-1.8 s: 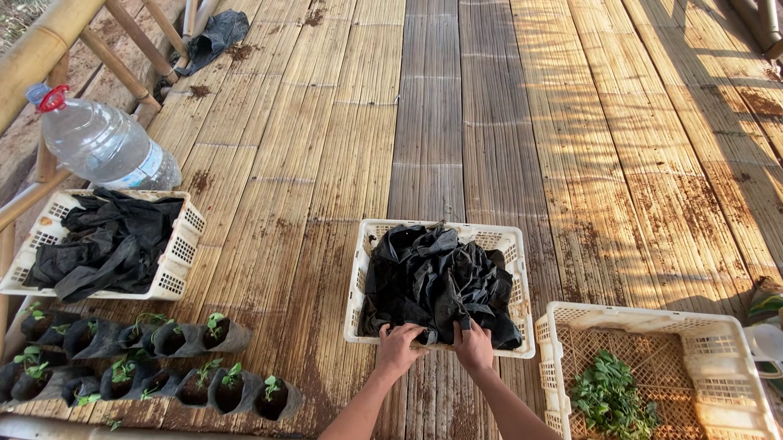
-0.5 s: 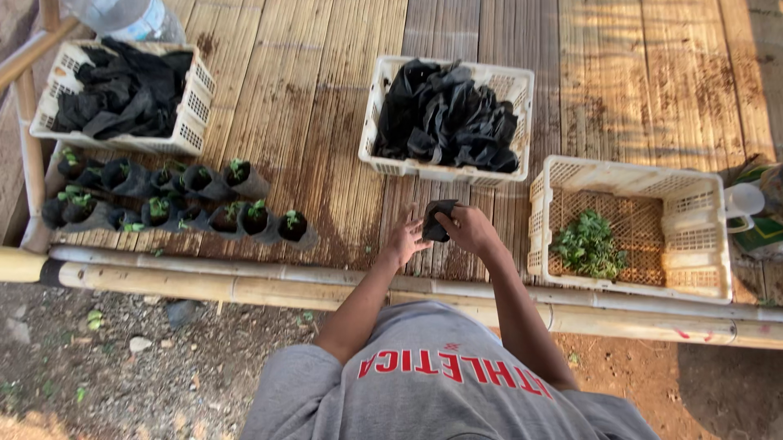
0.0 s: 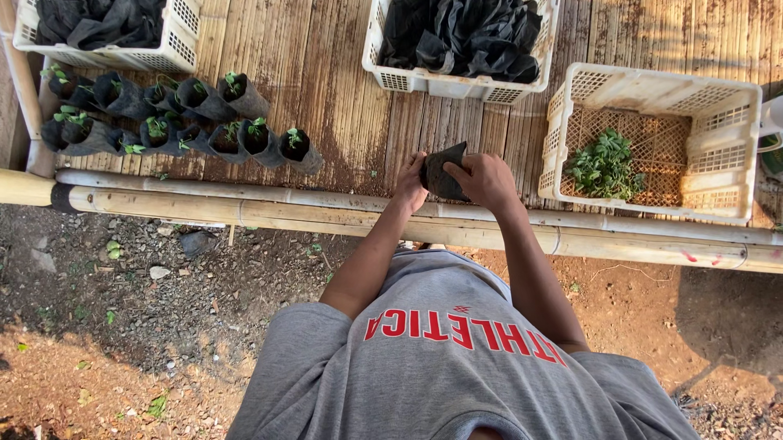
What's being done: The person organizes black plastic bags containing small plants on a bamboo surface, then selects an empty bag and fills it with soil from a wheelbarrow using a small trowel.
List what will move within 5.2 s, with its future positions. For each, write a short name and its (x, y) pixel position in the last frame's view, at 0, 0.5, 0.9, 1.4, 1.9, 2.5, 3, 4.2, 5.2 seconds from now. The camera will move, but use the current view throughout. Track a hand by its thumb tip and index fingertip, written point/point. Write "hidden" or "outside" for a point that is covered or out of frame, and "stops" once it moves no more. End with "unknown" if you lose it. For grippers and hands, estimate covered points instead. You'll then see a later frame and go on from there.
black plastic planting bag: (443, 172) (449, 182) (426, 177) (418, 185) (404, 198) (411, 212) (463, 257) (502, 437) (655, 418)
left hand: (421, 152)/(428, 155) (423, 163)/(432, 164) (412, 162)/(422, 166) (405, 167)/(415, 170) (394, 183)/(406, 188) (411, 197)/(418, 204) (472, 243)/(466, 254) (542, 434)/outside (705, 424)/outside
right hand: (448, 167)/(467, 181) (465, 178)/(469, 181) (445, 173)/(446, 174) (426, 186)/(427, 191) (417, 200)/(425, 205) (418, 214)/(428, 226) (477, 271)/(471, 269) outside (632, 410)/(626, 405)

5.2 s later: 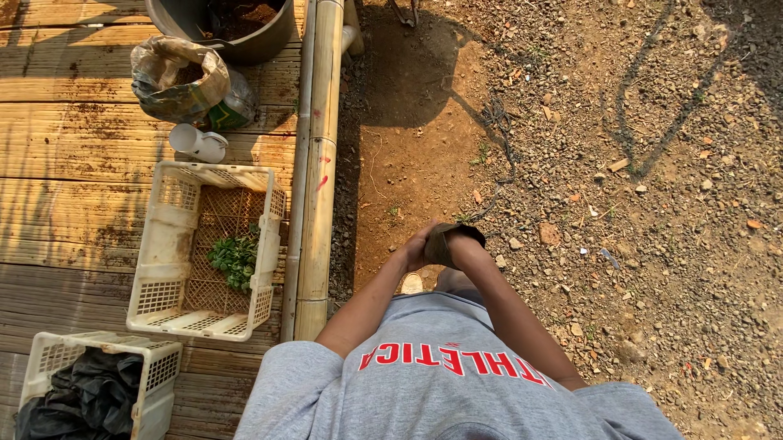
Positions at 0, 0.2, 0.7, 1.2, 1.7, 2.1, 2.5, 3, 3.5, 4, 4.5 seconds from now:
black plastic planting bag: (445, 242) (446, 228) (484, 140) (491, 97) outside outside outside outside outside outside outside
left hand: (434, 218)/(456, 232) (439, 200)/(460, 217) (482, 107)/(499, 124) (486, 59)/(501, 73) outside outside outside outside outside outside outside
right hand: (446, 253)/(446, 251) (447, 238)/(448, 236) (483, 154)/(481, 153) (488, 110)/(486, 111) (467, 23)/(467, 25) outside outside outside outside outside outside

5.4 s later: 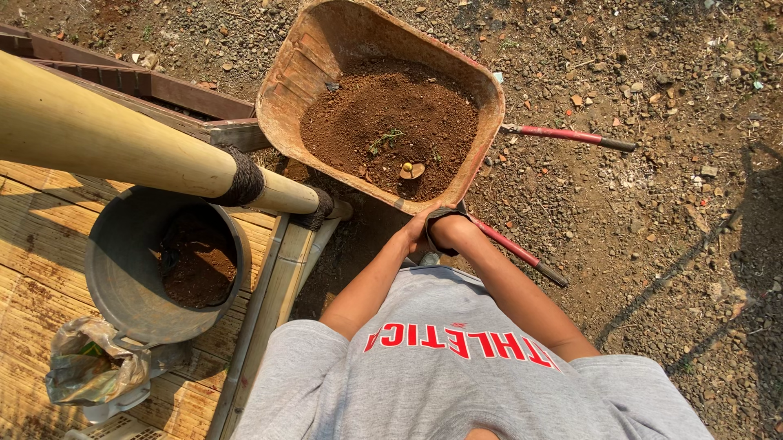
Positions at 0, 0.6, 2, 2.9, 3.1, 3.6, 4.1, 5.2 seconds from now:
black plastic planting bag: (438, 229) (436, 222) (428, 226) (432, 221) (432, 221) (431, 221) (403, 182) (386, 158)
left hand: (439, 202)/(456, 210) (436, 195)/(452, 215) (434, 204)/(451, 221) (433, 196)/(453, 219) (436, 200)/(453, 219) (430, 192)/(449, 200) (403, 155)/(421, 159) (378, 134)/(389, 141)
right hand: (436, 240)/(436, 239) (437, 228)/(440, 228) (444, 227)/(442, 227) (438, 224)/(441, 226) (443, 224)/(442, 226) (438, 226)/(437, 226) (412, 179)/(412, 171) (400, 158)/(412, 171)

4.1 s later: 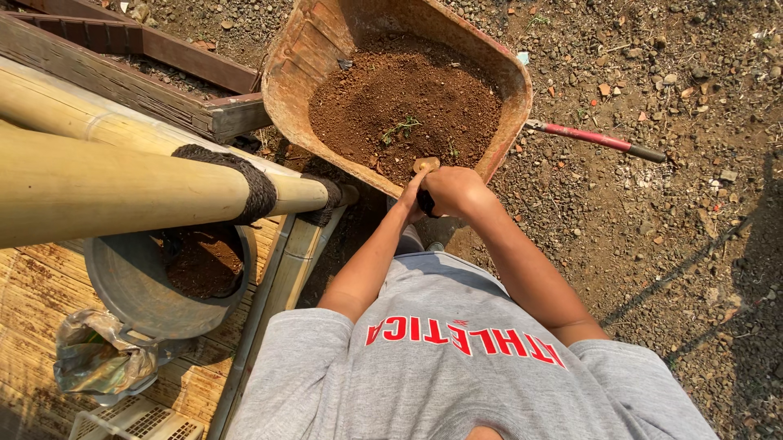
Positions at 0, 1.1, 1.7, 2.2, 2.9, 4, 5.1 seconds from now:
black plastic planting bag: (427, 202) (403, 156) (402, 158) (401, 161) (395, 169) (390, 141) (393, 131)
small trowel with yellow handle: (426, 165) (428, 152) (437, 173) (445, 163) (432, 133) (428, 107) (410, 93)
left hand: (427, 166)/(444, 170) (396, 127)/(407, 136) (400, 132)/(412, 141) (399, 139)/(408, 148) (393, 147)/(403, 154) (380, 122)/(390, 132) (384, 109)/(393, 112)
right hand: (440, 209)/(440, 198) (419, 156)/(430, 169) (435, 189)/(438, 199) (444, 179)/(450, 186) (432, 137)/(432, 144) (435, 126)/(433, 138) (415, 112)/(425, 129)

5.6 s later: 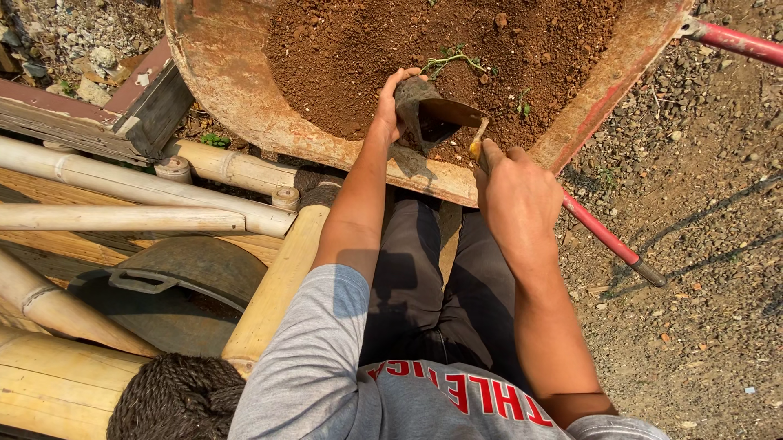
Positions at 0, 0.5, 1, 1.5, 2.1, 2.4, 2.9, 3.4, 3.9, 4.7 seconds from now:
black plastic planting bag: (420, 112) (422, 117) (432, 128) (427, 127) (441, 126) (444, 117) (444, 128) (445, 134) (437, 142) (423, 148)
small trowel with yellow handle: (465, 125) (513, 110) (486, 119) (488, 103) (488, 103) (488, 103) (488, 103) (487, 119) (486, 123) (485, 145)
left hand: (400, 69)/(419, 70) (404, 85)/(423, 86) (416, 98)/(434, 96) (422, 90)/(441, 93) (437, 90)/(459, 86) (432, 88)/(452, 89) (427, 97)/(445, 97) (435, 102)/(453, 104) (425, 110)/(443, 113) (410, 115)/(428, 120)
right hand: (477, 171)/(490, 141) (527, 152)/(537, 141) (488, 138)/(494, 141) (457, 134)/(458, 130) (476, 116)/(479, 113) (441, 163)/(450, 140) (462, 147)/(491, 119) (487, 141)/(494, 123) (481, 149)/(497, 142) (490, 172)/(493, 177)

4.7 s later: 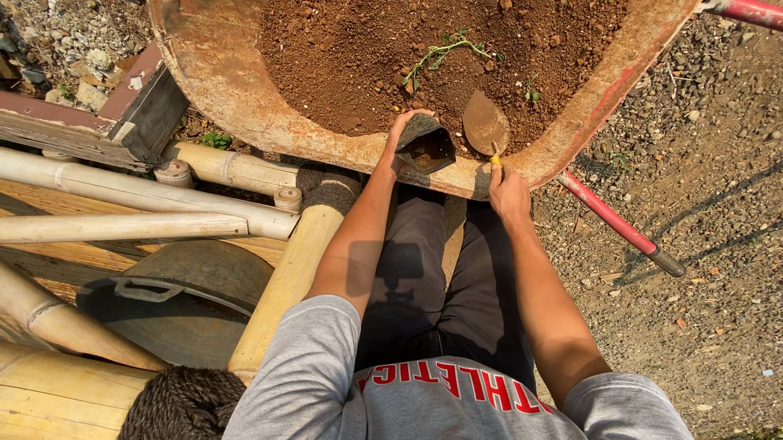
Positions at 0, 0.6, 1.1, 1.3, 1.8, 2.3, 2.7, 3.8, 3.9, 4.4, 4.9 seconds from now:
black plastic planting bag: (425, 143) (416, 146) (420, 126) (414, 112) (389, 85) (414, 93) (416, 103) (429, 126) (434, 120) (435, 119) (441, 114)
small trowel with yellow handle: (489, 137) (467, 117) (480, 121) (480, 117) (461, 135) (461, 138) (456, 132) (472, 128) stops
left hand: (410, 110)/(429, 114) (401, 115)/(419, 116) (400, 94)/(419, 95) (391, 81)/(410, 83) (365, 62)/(383, 61) (388, 62)/(404, 64) (398, 71)/(414, 73) (406, 90)/(427, 95) (412, 87)/(432, 92) (416, 78)/(437, 85) (424, 73)/(444, 81)
right hand: (495, 165)/(498, 170) (474, 125)/(473, 131) (496, 149)/(495, 162) (497, 149)/(499, 161) (492, 163)/(498, 166) (478, 151)/(499, 171) (475, 161)/(491, 154) (468, 135)/(481, 126) (458, 132)/(471, 122) (470, 122)/(479, 112) (435, 163)/(439, 154)

